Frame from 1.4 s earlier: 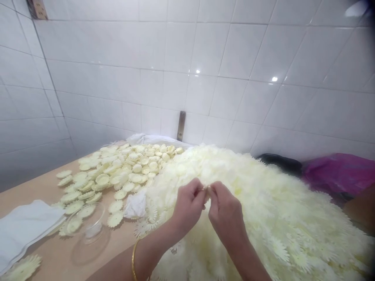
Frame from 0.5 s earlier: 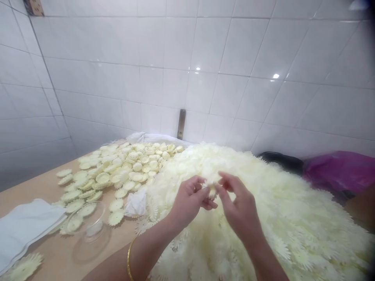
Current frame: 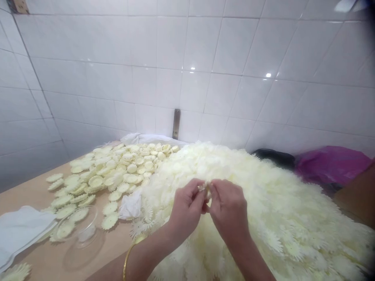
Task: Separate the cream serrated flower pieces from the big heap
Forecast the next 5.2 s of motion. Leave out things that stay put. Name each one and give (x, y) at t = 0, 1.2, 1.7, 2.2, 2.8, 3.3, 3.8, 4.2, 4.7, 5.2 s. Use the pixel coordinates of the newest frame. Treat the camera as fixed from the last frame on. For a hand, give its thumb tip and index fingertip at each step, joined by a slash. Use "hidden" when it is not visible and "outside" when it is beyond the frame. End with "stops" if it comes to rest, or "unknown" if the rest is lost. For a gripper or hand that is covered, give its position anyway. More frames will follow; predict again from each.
small stack of cream serrated flower pieces: (206, 190) (213, 187) (204, 184) (211, 186) (206, 192) (203, 188) (199, 193) (204, 196) (204, 196) (200, 198)
left hand: (210, 190)/(211, 191) (215, 188)/(210, 179) (212, 189)/(210, 185) unknown
right hand: (213, 186)/(210, 194) (222, 190)/(221, 192) (209, 194)/(207, 189) (214, 188)/(212, 192) (213, 189)/(211, 195) (206, 189)/(209, 195) (204, 195)/(199, 196) (215, 188)/(211, 189) (212, 185)/(210, 192) (203, 197)/(207, 201)

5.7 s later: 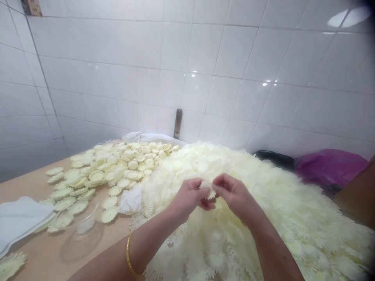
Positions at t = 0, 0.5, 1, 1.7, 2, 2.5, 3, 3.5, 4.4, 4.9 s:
small stack of cream serrated flower pieces: (207, 190) (206, 190) (206, 191) (204, 194) (205, 197) (214, 193) (206, 193) (208, 192) (201, 194) (202, 192)
left hand: (215, 188)/(213, 192) (216, 189)/(207, 197) (210, 180)/(203, 191) (213, 186)/(206, 194) (214, 185)/(201, 198) (215, 189)/(218, 190) (214, 194)/(211, 192) (215, 192)/(214, 192) (210, 183)/(208, 191) (194, 171)/(211, 194)
right hand: (212, 184)/(214, 189) (210, 182)/(215, 193) (228, 172)/(228, 184) (218, 185)/(218, 186) (204, 197)/(213, 194) (216, 184)/(221, 191) (207, 187)/(212, 192) (217, 180)/(220, 190) (230, 175)/(233, 186) (207, 194)/(211, 192)

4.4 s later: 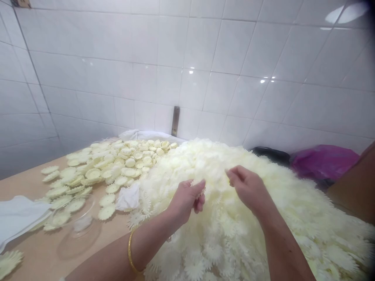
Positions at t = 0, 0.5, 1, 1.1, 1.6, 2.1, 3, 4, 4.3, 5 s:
small stack of cream serrated flower pieces: (199, 190) (199, 188) (201, 190) (200, 190) (203, 191) (204, 186) (207, 196) (205, 192) (203, 192) (210, 181)
left hand: (207, 179)/(205, 186) (191, 167)/(208, 189) (197, 169)/(211, 188) (197, 169)/(212, 189) (200, 173)/(210, 189) (201, 174)/(204, 187) (212, 186)/(216, 191) (213, 184)/(209, 196) (209, 181)/(204, 197) (214, 177)/(209, 191)
right hand: (226, 170)/(230, 181) (204, 190)/(208, 187) (206, 184)/(208, 190) (204, 189)/(205, 190) (210, 182)/(213, 190) (214, 177)/(217, 183) (225, 173)/(230, 185) (224, 176)/(227, 183) (205, 201)/(206, 186) (216, 170)/(220, 183)

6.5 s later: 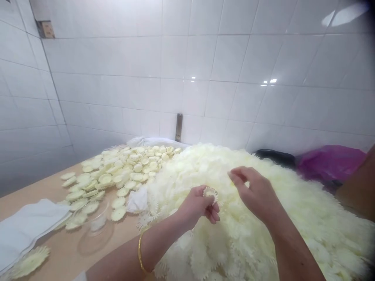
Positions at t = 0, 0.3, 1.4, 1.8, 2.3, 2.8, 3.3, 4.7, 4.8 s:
small stack of cream serrated flower pieces: (210, 195) (206, 192) (206, 188) (205, 184) (202, 191) (207, 193) stops
left hand: (220, 198)/(216, 198) (214, 185)/(209, 196) (211, 181)/(208, 193) (212, 186)/(212, 184) (208, 179)/(207, 194) (204, 173)/(218, 193) (215, 186)/(211, 192) (216, 189)/(214, 195) (215, 187)/(211, 196)
right hand: (233, 174)/(231, 177) (228, 175)/(226, 178) (239, 171)/(238, 179) (239, 175)/(232, 169) (209, 189)/(209, 189) (211, 184)/(210, 190) (220, 177)/(220, 185) (240, 171)/(237, 166) (234, 172)/(230, 169)

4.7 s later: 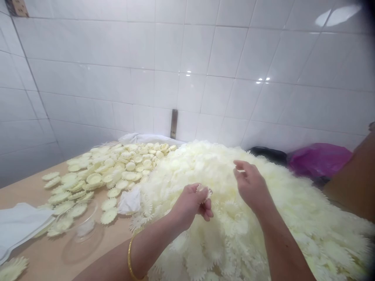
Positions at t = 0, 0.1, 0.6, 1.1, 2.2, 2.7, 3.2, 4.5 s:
left hand: (212, 189)/(210, 195) (211, 187)/(207, 196) (203, 177)/(203, 195) (206, 187)/(211, 189) (211, 183)/(209, 194) (212, 183)/(210, 194) (208, 184)/(205, 194) (201, 176)/(202, 192)
right hand: (237, 169)/(233, 165) (230, 171)/(226, 168) (204, 193)/(206, 192) (211, 184)/(211, 193) (205, 181)/(208, 189) (206, 179)/(211, 190) (209, 176)/(212, 187) (203, 193)/(206, 193)

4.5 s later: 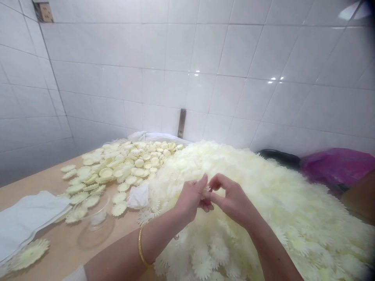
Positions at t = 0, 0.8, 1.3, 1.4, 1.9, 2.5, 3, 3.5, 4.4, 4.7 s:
left hand: (209, 175)/(210, 191) (215, 187)/(219, 190) (218, 185)/(217, 194) (221, 186)/(220, 196) (217, 184)/(215, 194) (214, 181)/(212, 191) (209, 174)/(210, 191) (207, 171)/(216, 191) (222, 184)/(216, 193) (217, 182)/(211, 191)
right hand: (210, 192)/(213, 192) (218, 180)/(221, 187) (213, 178)/(214, 184) (212, 181)/(214, 188) (225, 173)/(227, 185) (231, 172)/(232, 183) (210, 190)/(211, 191) (216, 186)/(216, 196) (216, 174)/(222, 189) (233, 168)/(234, 182)

